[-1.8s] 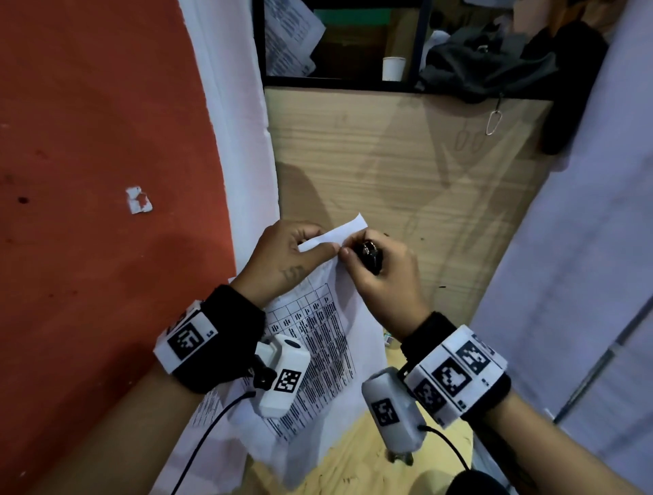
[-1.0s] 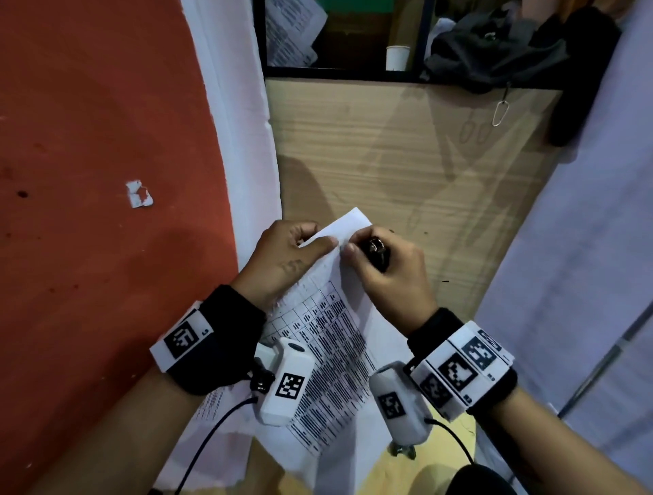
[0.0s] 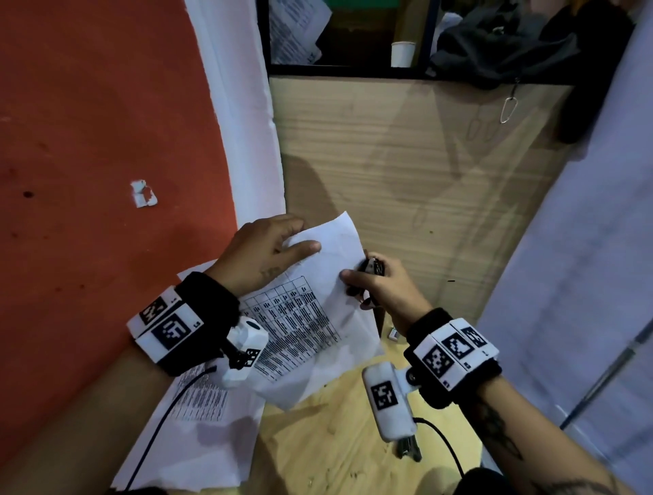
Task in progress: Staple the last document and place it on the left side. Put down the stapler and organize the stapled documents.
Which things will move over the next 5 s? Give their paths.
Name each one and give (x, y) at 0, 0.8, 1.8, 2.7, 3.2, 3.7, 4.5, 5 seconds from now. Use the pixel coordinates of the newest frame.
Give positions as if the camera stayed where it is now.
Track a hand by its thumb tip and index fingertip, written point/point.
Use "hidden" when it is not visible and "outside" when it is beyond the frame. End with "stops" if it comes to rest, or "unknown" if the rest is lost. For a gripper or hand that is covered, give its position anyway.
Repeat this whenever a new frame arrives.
printed ADMIN document: (296, 316) (302, 298) (210, 391) (204, 392) stops
black staple remover: (367, 274) (404, 263) (397, 390) (348, 374) (348, 374) (348, 374) (360, 372) (354, 373)
left hand: (324, 240)/(320, 236) (258, 223)/(249, 264) (185, 366)/(177, 362) (290, 452)/(281, 421) outside (435, 450)/(407, 412) (370, 374)/(366, 360) (411, 463)/(406, 433)
right hand: (341, 275)/(353, 273) (374, 259)/(382, 263) (384, 404)/(392, 392) (452, 374)/(465, 382) outside outside outside outside

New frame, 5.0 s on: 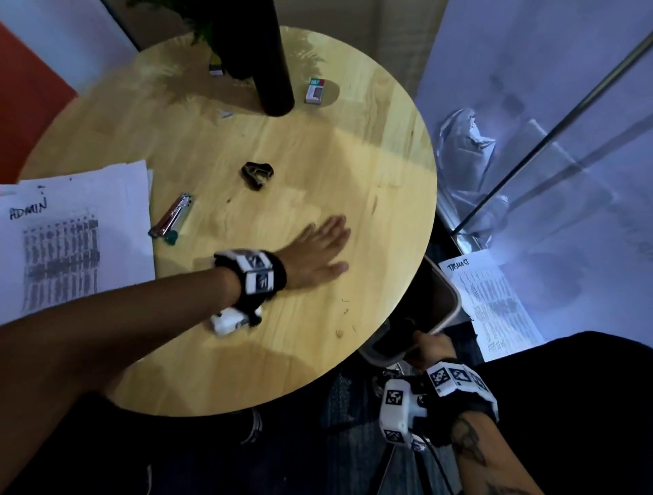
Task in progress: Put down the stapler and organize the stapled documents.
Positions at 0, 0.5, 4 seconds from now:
small waste bin: (416, 311) (426, 309) (440, 281)
left hand: (350, 256)/(344, 222) (217, 303)/(185, 298) (336, 315)/(308, 256)
right hand: (414, 336)/(415, 339) (408, 327)/(422, 324) (442, 307)/(425, 311)

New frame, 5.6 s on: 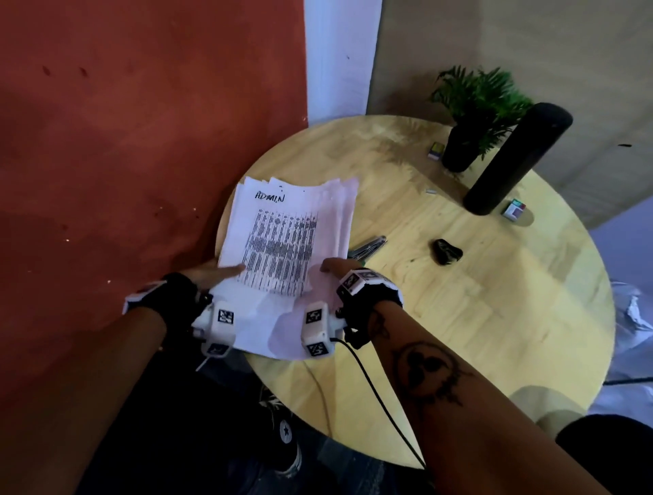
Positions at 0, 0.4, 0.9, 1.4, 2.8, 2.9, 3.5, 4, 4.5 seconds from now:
printed ADMIN document: (284, 260) (387, 215) (447, 390) (555, 241) (536, 300) (536, 299) (527, 283) (565, 343) (533, 329)
stack of printed papers: (284, 263) (389, 216) (447, 390) (591, 212) (539, 295) (538, 294) (530, 274) (568, 338) (537, 316)
left hand: (243, 271)/(240, 269) (310, 247)/(318, 216) (404, 353)/(376, 344) (445, 223)/(419, 185) (451, 142)/(425, 139) (452, 134)/(418, 128) (443, 230)/(425, 198) (496, 160)/(437, 169) (468, 172)/(441, 174)
right hand: (321, 267)/(329, 266) (420, 264)/(425, 267) (485, 395)/(493, 390) (591, 290)/(623, 268) (597, 268)/outside (600, 267)/outside (593, 270)/(598, 249) (597, 292)/outside (618, 289)/(647, 222)

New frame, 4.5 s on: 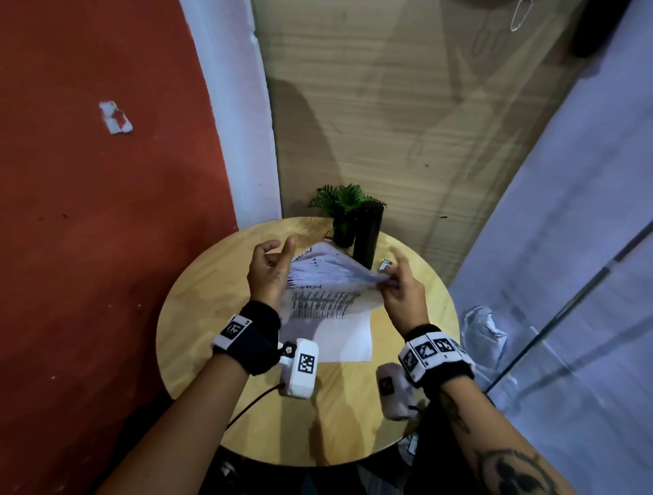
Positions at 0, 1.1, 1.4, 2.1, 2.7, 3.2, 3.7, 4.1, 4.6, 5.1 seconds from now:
printed ADMIN document: (329, 308) (337, 302) (332, 292) (322, 384) (332, 303) (338, 298) (336, 288) (337, 298) (338, 292) (348, 376)
stack of printed papers: (329, 301) (337, 293) (332, 280) (322, 389) (334, 297) (338, 295) (336, 286) (337, 298) (338, 292) (348, 380)
left hand: (289, 240)/(281, 243) (308, 270)/(309, 263) (294, 245)/(293, 234) (293, 356)/(269, 340) (309, 283)/(275, 263) (299, 239)/(288, 239) (293, 285)/(284, 271) (311, 309)/(286, 298) (295, 289)/(285, 289) (317, 367)/(303, 370)
right hand: (386, 287)/(384, 251) (391, 252)/(382, 247) (396, 230)/(392, 211) (351, 355)/(361, 352) (356, 306)/(403, 283) (373, 283)/(394, 244) (384, 294)/(383, 291) (368, 326)/(402, 293) (388, 308)/(393, 315) (394, 366)/(395, 365)

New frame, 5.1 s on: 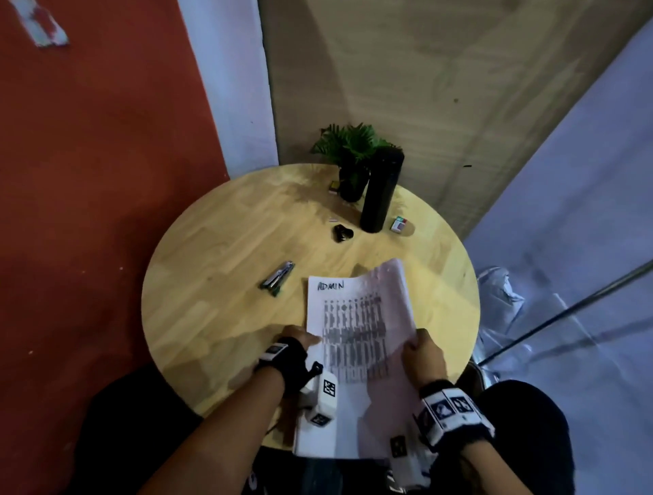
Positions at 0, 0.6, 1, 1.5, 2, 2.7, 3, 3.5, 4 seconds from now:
printed ADMIN document: (357, 352) (325, 334) (324, 332) (324, 332) (320, 333) (330, 325) (327, 331) (326, 331) (321, 331)
stack of printed papers: (357, 357) (325, 336) (324, 336) (324, 336) (321, 335) (330, 327) (327, 333) (327, 335) (321, 333)
left hand: (323, 340)/(306, 340) (299, 320)/(273, 304) (295, 313)/(274, 308) (282, 316)/(276, 310) (287, 305)/(282, 312) (304, 308)/(282, 299) (297, 318)/(280, 293) (302, 306)/(287, 307) (296, 315)/(290, 305)
right hand: (411, 347)/(412, 345) (376, 334)/(376, 333) (375, 336)/(374, 333) (375, 335)/(374, 333) (375, 337)/(375, 332) (367, 314)/(375, 310) (371, 330)/(378, 318) (368, 332)/(377, 316) (355, 322)/(379, 310)

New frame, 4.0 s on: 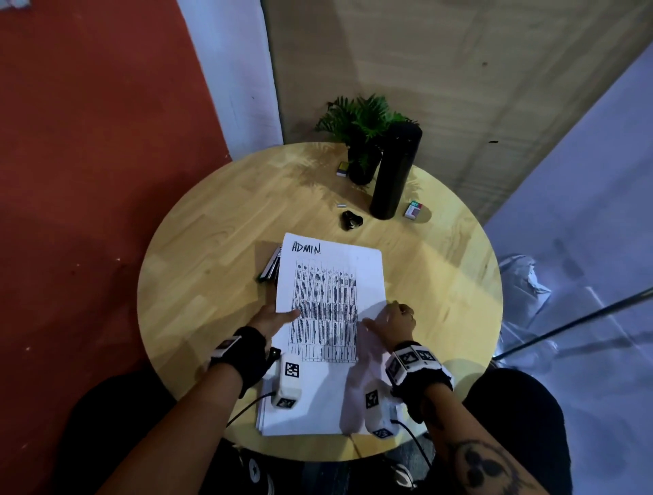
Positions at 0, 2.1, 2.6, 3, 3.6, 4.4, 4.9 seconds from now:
printed ADMIN document: (326, 329) (230, 285) (212, 266) (193, 247) (156, 209) (355, 293) (345, 302)
stack of printed papers: (326, 332) (344, 349) stops
small metal stapler: (270, 265) hidden (261, 264) (293, 242) (421, 150) (481, 279) (467, 278)
left hand: (300, 311)/(294, 299) (70, 202)/(97, 197) unknown
right hand: (364, 319)/(390, 305) (335, 248)/(338, 242) (251, 278)/(260, 264) unknown

